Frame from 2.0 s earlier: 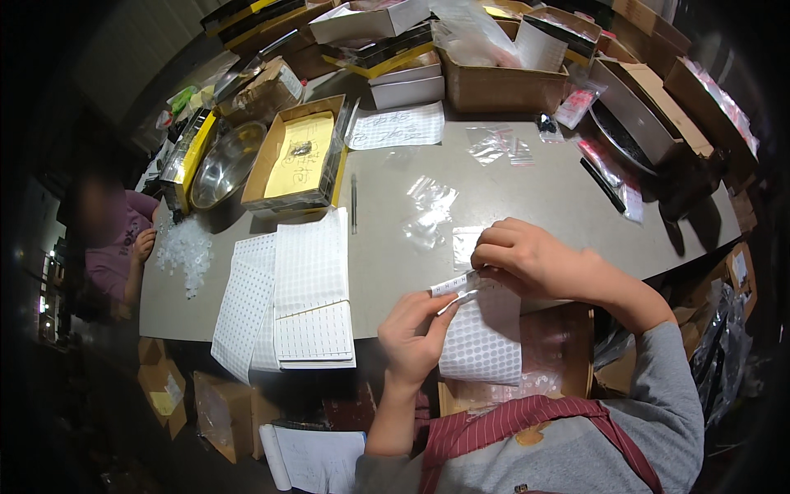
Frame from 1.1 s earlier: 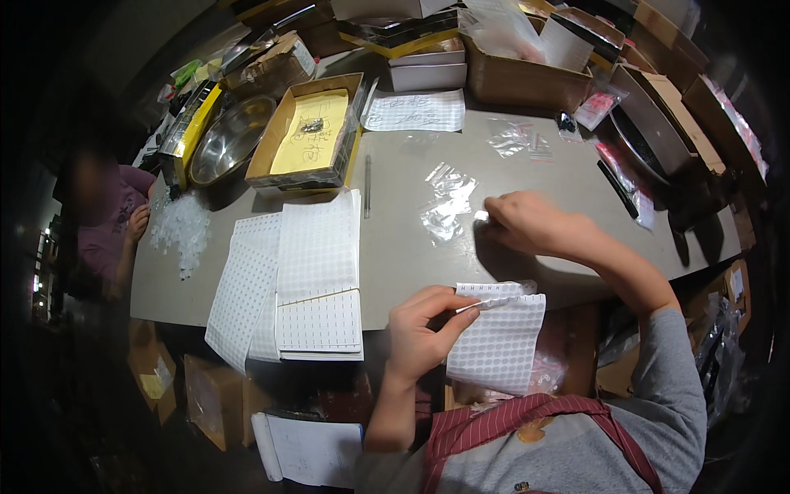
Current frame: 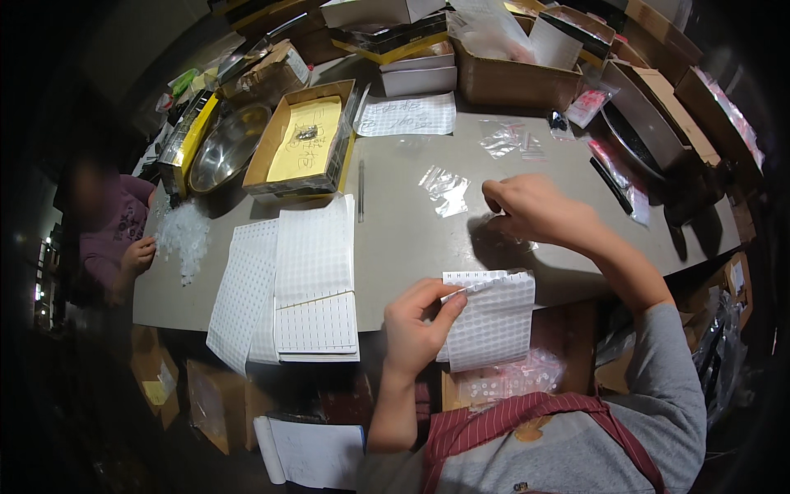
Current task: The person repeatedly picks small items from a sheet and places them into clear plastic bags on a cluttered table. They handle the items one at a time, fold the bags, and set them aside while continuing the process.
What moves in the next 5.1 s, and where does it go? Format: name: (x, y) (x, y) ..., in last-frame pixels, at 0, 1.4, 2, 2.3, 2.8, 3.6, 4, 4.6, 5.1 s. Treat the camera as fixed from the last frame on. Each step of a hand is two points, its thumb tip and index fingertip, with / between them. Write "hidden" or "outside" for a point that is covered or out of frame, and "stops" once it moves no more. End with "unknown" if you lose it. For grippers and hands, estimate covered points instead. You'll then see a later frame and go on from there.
white sticker sheets: (489, 319) (489, 328) (490, 332) (494, 346) (489, 322) (490, 334) (490, 330) (491, 323) (492, 321)
small clear zip bag: (516, 243) (516, 243) (506, 259) (551, 315) hidden hidden hidden hidden hidden
small clear zip bag: (488, 228) (485, 229) (502, 236) hidden hidden hidden hidden hidden hidden
small clear zip bag: (439, 186) (439, 186) (439, 186) (439, 186) (461, 196) (489, 203) stops
small clear zip bag: (449, 196) (449, 196) (449, 196) (449, 196) (481, 190) (531, 210) (531, 210) (531, 210) (525, 196)
left hand: (459, 299)/(456, 294) (455, 311)/(454, 304) (451, 321)/(452, 313) (452, 333)/(455, 321) (459, 304)/(456, 299) (465, 309)/(461, 299) (463, 306)/(460, 297) stops
right hand: (498, 225)/(495, 210) (511, 231)/(513, 218) (523, 251)/(499, 227) (552, 289)/(538, 294) (478, 252)/(468, 203) (500, 292)/(493, 280) (508, 291)/(491, 275) (488, 195)/(490, 182) (523, 201)/(522, 187)

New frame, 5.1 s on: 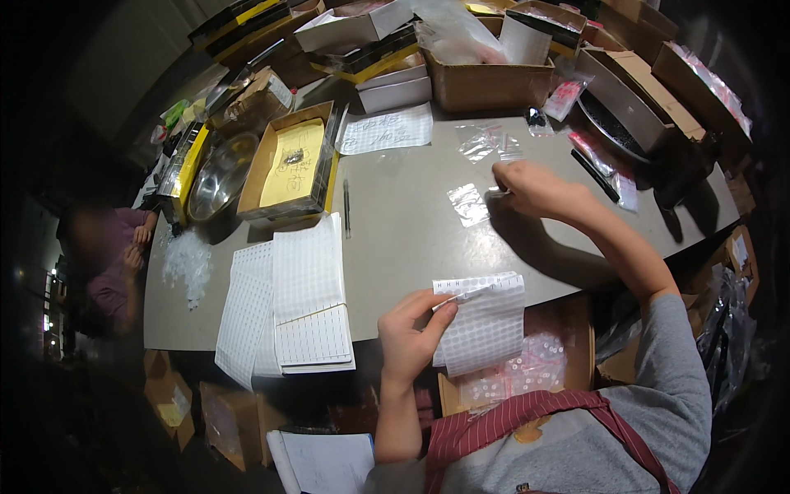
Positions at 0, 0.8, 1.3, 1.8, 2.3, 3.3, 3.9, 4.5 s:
white sticker sheets: (481, 322) (480, 326) (482, 320) (480, 322) (480, 328) (483, 327) (510, 322) (516, 325)
small clear zip bag: (468, 205) (468, 205) (468, 205) (460, 203) (501, 248) hidden hidden hidden
small clear zip bag: (501, 198) (506, 204) (506, 198) (513, 221) (514, 261) hidden hidden hidden
small clear zip bag: hidden hidden hidden hidden hidden (487, 204) (533, 221) (533, 221)
small clear zip bag: hidden hidden hidden hidden hidden (447, 199) (465, 192) (465, 192)
small clear zip bag: hidden hidden hidden hidden hidden (465, 196) (481, 203) (481, 203)
left hand: (450, 308)/(448, 299) (450, 303)/(445, 299) (450, 302)/(446, 298) (449, 304)/(446, 300) (442, 320)/(442, 310) (450, 315)/(448, 309) (483, 314)/(483, 305) (492, 311)/(491, 302)
right hand: (505, 202)/(504, 188) (513, 301)/(508, 293) (513, 203)/(518, 192) (470, 206)/(469, 195) (522, 268)/(499, 251) (491, 270)/(456, 237) (532, 286)/(516, 268) (519, 299)/(513, 287)

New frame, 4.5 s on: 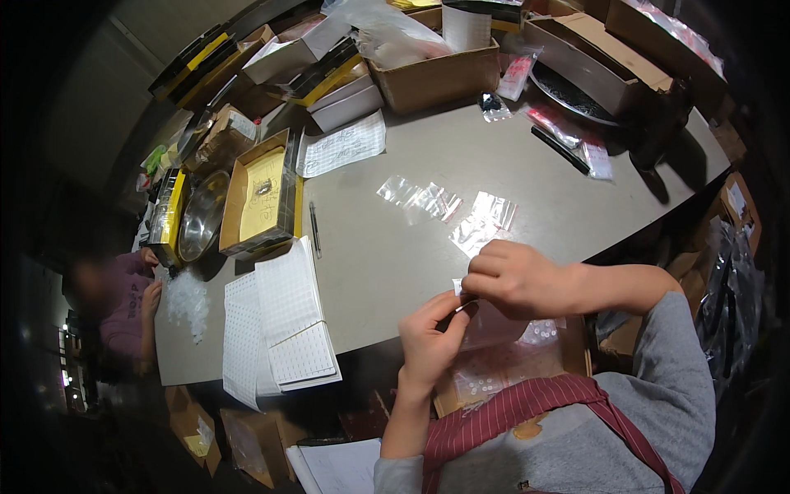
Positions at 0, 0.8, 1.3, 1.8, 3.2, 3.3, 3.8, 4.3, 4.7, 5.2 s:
white sticker sheets: (491, 319) (490, 305) (491, 304) (491, 301) (491, 305) (489, 305) (483, 315) (483, 315) (479, 318) (485, 313)
small clear zip bag: (494, 211) (488, 205) (489, 207) (478, 217) (485, 203) stops
left hand: (466, 308)/(464, 298) (461, 306)/(460, 300) (462, 306)/(460, 301) (457, 301)/(460, 290) (454, 289)/(457, 294) (452, 289)/(456, 294) (453, 290)/(454, 295) (452, 288)/(454, 294) (445, 287)/(445, 303) (445, 286)/(443, 303)
right hand: (491, 292)/(482, 282) (486, 196)/(488, 197) (489, 196)/(500, 184) (478, 222)/(475, 205) (489, 223)/(495, 214) (490, 220)/(496, 204) (496, 292)/(491, 282) (493, 288)/(482, 268) (494, 297)/(474, 278) (490, 246)/(490, 228)

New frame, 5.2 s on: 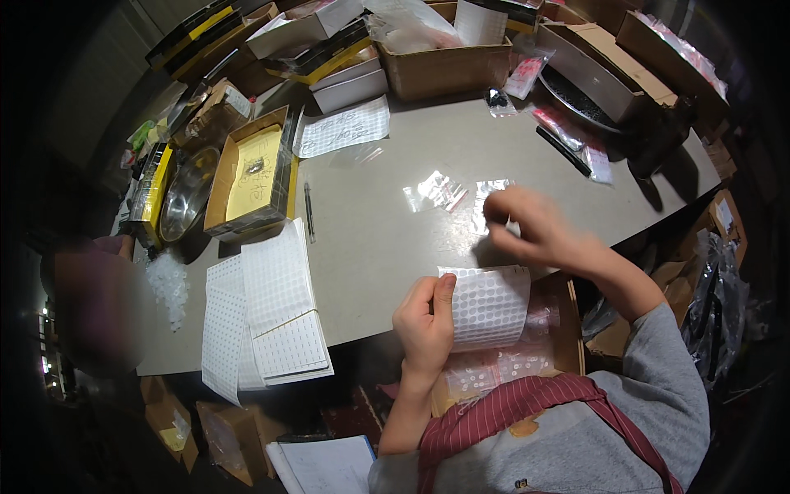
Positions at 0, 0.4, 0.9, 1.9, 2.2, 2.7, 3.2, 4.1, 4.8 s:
white sticker sheets: (489, 306) (491, 304) (487, 305) (468, 314) (482, 305) (488, 310) stops
small clear zip bag: (484, 219) (489, 235) (513, 248) hidden hidden hidden hidden hidden hidden
small clear zip bag: (420, 195) (420, 195) (420, 195) (429, 223) (459, 211) (459, 211) (459, 211) (454, 214) (458, 210)
small clear zip bag: (446, 191) (446, 191) (446, 191) (464, 248) (489, 243) (494, 227) stops
left hand: (449, 276)/(445, 294) (452, 280)/(448, 293) (442, 290)/(443, 297) (423, 310)/(423, 314) (445, 299)/(441, 301) (459, 299)/(454, 294) (451, 292)/(454, 287) (445, 301)/(444, 296) (448, 307)/(445, 299)
right hand: (496, 238)/(498, 220) (512, 245)/(509, 236) (505, 210)/(505, 185) (485, 233)/(449, 233) (512, 250)/(487, 236) (495, 290)/(468, 268) (488, 293)/(481, 279) (469, 217)/(465, 206) (474, 292)/(454, 275)

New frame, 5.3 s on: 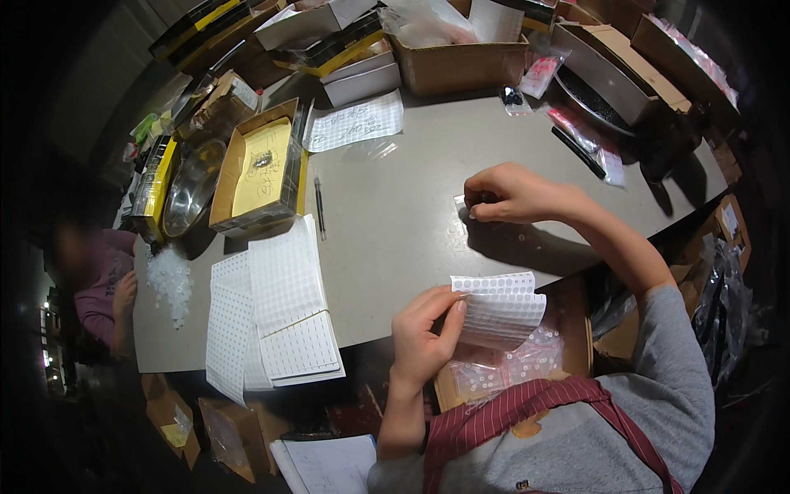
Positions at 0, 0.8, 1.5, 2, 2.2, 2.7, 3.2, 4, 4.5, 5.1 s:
white sticker sheets: (499, 311) (495, 307) (495, 304) (411, 337) (411, 352) (412, 333) (414, 320) (465, 324) (496, 329) (487, 323)
small clear zip bag: (469, 207) (476, 208) (476, 208) (469, 227) hidden hidden hidden hidden hidden hidden
small clear zip bag: (512, 235) (512, 235) (512, 232) (496, 227) hidden hidden hidden hidden hidden hidden
small clear zip bag: hidden hidden hidden hidden hidden hidden hidden (473, 206) (484, 226) (484, 226)
white sheet with handwriting: (354, 122) (354, 122) (354, 122) (354, 122) (354, 122) (354, 122) (329, 99) (357, 121) stops
left hand: (461, 305)/(460, 295) (454, 303)/(455, 294) (452, 306)/(452, 295) (338, 316)/(358, 313) (343, 322)/(366, 322) (349, 318)/(373, 310) (349, 312)/(369, 301) (407, 312)/(417, 302) (460, 311)/(465, 298) (459, 300)/(463, 287)
right hand: (478, 214)/(479, 207) (525, 284)/(516, 266) (516, 244)/(516, 228) (494, 251)/(471, 224) (529, 309)/(515, 313) (407, 147)/(399, 130) (338, 147)/(345, 126) (519, 257)/(488, 226) (518, 282)/(495, 262) (515, 274)/(513, 258)

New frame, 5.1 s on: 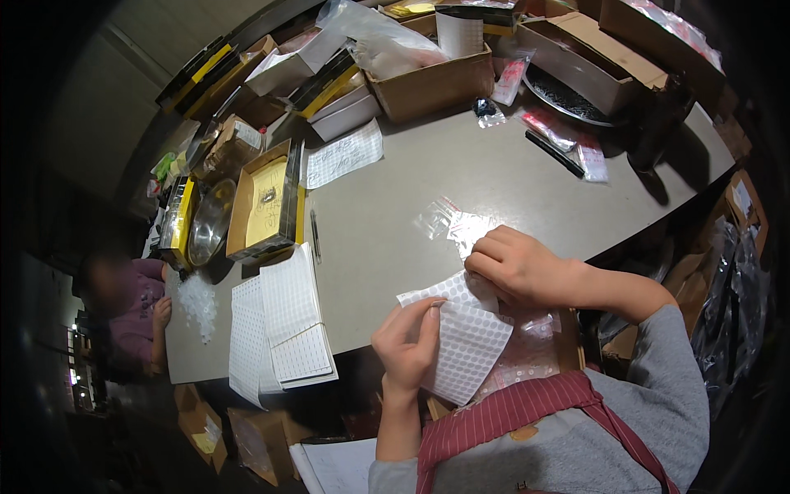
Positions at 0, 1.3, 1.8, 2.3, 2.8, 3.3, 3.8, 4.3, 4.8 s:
white sticker sheets: (460, 331) (443, 333) (442, 331) (440, 330) (437, 320) (439, 324) (439, 326) (442, 326) (425, 342)
small clear zip bag: (467, 228) (467, 228) (467, 228) (467, 228) (467, 228) (467, 228) (465, 244) (472, 251) (450, 254)
small clear zip bag: (482, 259) (482, 259) (482, 259) (479, 258) (486, 226) (486, 226) (486, 225) (487, 225) (474, 243)
left hand: (431, 311)/(435, 299) (411, 310)/(415, 300) (407, 310)/(412, 302) (404, 312)/(407, 301) (402, 308)/(403, 297) (403, 306)/(405, 296) (402, 307)/(403, 296) (401, 310)/(402, 300) (374, 335)/(380, 320)
right hand: (489, 283)/(482, 269) (472, 229)/(472, 215) (474, 227)/(478, 213) (482, 237)/(488, 225) (493, 314)/(479, 293) (503, 301)/(492, 284) (488, 242)/(491, 232) (497, 225)/(500, 210) (512, 273)/(478, 267)

